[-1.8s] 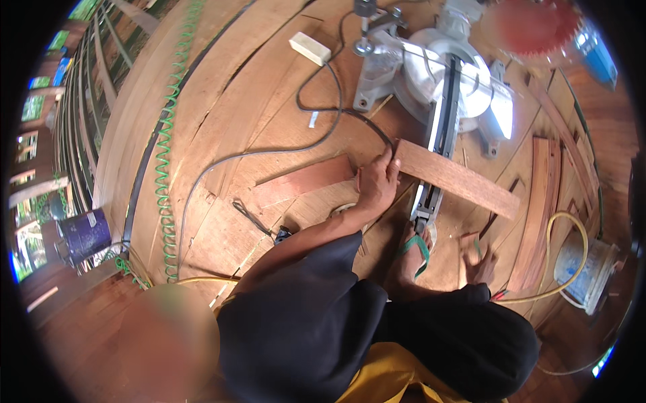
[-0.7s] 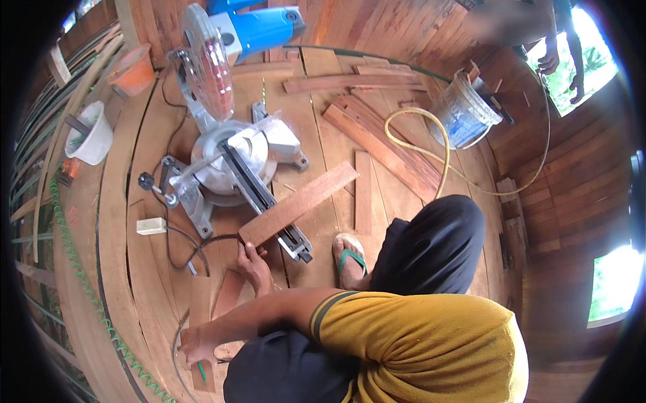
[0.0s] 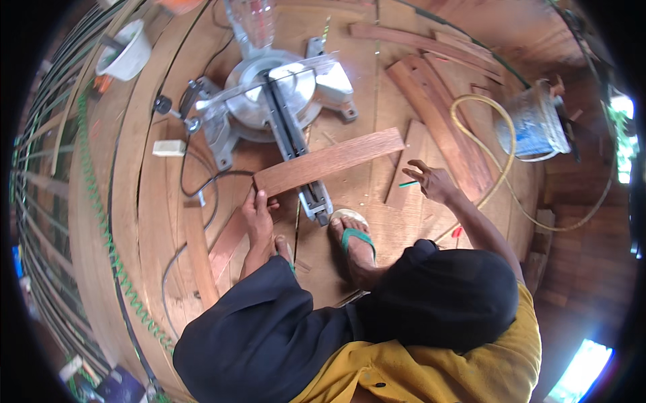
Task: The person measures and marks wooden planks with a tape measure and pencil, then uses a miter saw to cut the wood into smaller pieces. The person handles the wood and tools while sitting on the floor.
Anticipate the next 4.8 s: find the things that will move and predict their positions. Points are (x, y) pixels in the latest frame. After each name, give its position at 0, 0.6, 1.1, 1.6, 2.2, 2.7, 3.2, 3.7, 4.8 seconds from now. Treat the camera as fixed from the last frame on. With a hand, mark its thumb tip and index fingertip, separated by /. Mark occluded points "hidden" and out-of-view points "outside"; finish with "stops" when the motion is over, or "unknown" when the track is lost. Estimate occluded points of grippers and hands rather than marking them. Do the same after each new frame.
stack of reddish wooden planks: (329, 160) (310, 149) (279, 150) (273, 147) (274, 135) (284, 145) (321, 170) (343, 165) (332, 178)
thin reddish wooden plank: (406, 164) (372, 185) (316, 186) (319, 186) (429, 134) (335, 173) hidden hidden hidden
green pencil: (409, 183) (369, 192) (308, 195) (298, 207) (475, 147) (381, 170) (393, 196) (335, 173) (317, 194)
left hand: (260, 191)/(261, 181) (241, 195)/(243, 186) (214, 195)/(212, 184) (201, 206)/(200, 197) (199, 213)/(201, 207) (214, 203)/(211, 190) (256, 192)/(249, 174) (284, 180)/(274, 163) (277, 209)/(276, 191)
right hand: (424, 181)/(404, 168) (375, 199)/(360, 175) (316, 204)/(300, 174) (308, 206)/(296, 177) (442, 144)/(434, 132) (363, 176)/(361, 177) (365, 194)/(371, 187) (339, 187)/(328, 153) (324, 202)/(309, 173)

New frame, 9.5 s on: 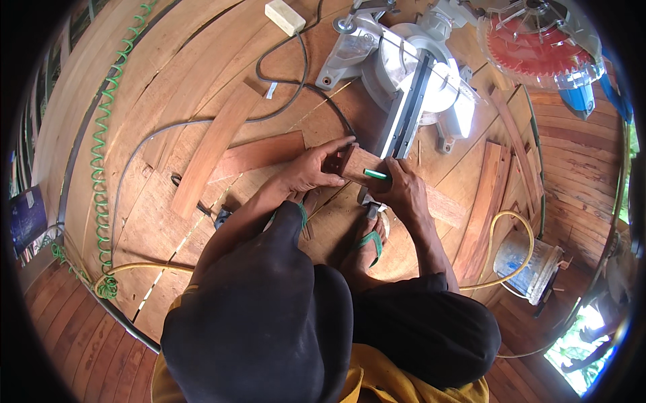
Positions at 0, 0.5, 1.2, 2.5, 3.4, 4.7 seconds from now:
stack of reddish wooden planks: (407, 185) (406, 185) (406, 185) (409, 186) (406, 106) (428, 81)
green pencil: (376, 174) (376, 173) (376, 174) (416, 229) hidden (454, 125)
left hand: (342, 181)/(354, 140) (338, 178)/(355, 141) (345, 189)/(341, 155) (336, 153)/(338, 148) (305, 71)/(305, 65) (360, 51)/(355, 53)
right hand: (373, 190)/(383, 168) (373, 192)/(384, 165) (372, 190)/(384, 165) (402, 211)/(400, 218) (374, 104)/(392, 84) (439, 113)/(433, 110)

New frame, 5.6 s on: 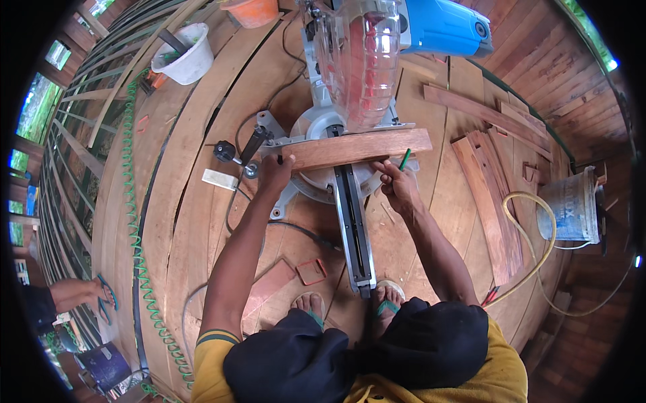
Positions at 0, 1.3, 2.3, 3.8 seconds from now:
stack of reddish wooden planks: (348, 148) (333, 153) (342, 149) (342, 149)
green pencil: (405, 159) (417, 159) (446, 273) hidden
left hand: (293, 157)/(286, 163) (350, 173)/(344, 150) (305, 238)/(302, 223) (291, 293)/(289, 287)
right hand: (387, 159)/(381, 162) (401, 167)/(405, 152) (437, 272)/(438, 280) (451, 310)/(448, 310)

